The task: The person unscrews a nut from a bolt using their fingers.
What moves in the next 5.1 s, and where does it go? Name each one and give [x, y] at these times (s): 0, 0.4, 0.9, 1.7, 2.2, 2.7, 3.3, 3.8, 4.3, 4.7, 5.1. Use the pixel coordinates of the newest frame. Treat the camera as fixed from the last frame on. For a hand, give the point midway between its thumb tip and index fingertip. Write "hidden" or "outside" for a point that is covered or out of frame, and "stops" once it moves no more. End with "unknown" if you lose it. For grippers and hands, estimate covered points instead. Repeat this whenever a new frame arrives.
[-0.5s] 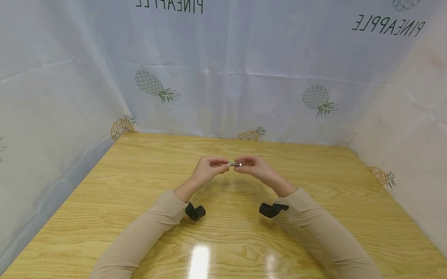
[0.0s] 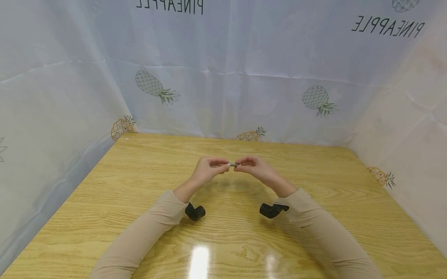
silver metal bolt: [232, 165] [233, 165] [233, 165] [232, 165] [232, 165] [232, 165] [232, 165] [230, 167] [228, 172] [225, 173] [223, 177]
small silver nut: [239, 165] hidden hidden [241, 165] hidden hidden [241, 165] [245, 167] [249, 171] [249, 176] [249, 178]
left hand: [229, 165] [228, 165] [229, 165] [229, 165] [229, 165] [229, 165] [229, 166] [226, 167] [223, 172] [221, 173] [220, 177]
right hand: [235, 167] [236, 165] [235, 164] [235, 167] [236, 167] [237, 166] [238, 167] [241, 169] [247, 174] [248, 178] [248, 181]

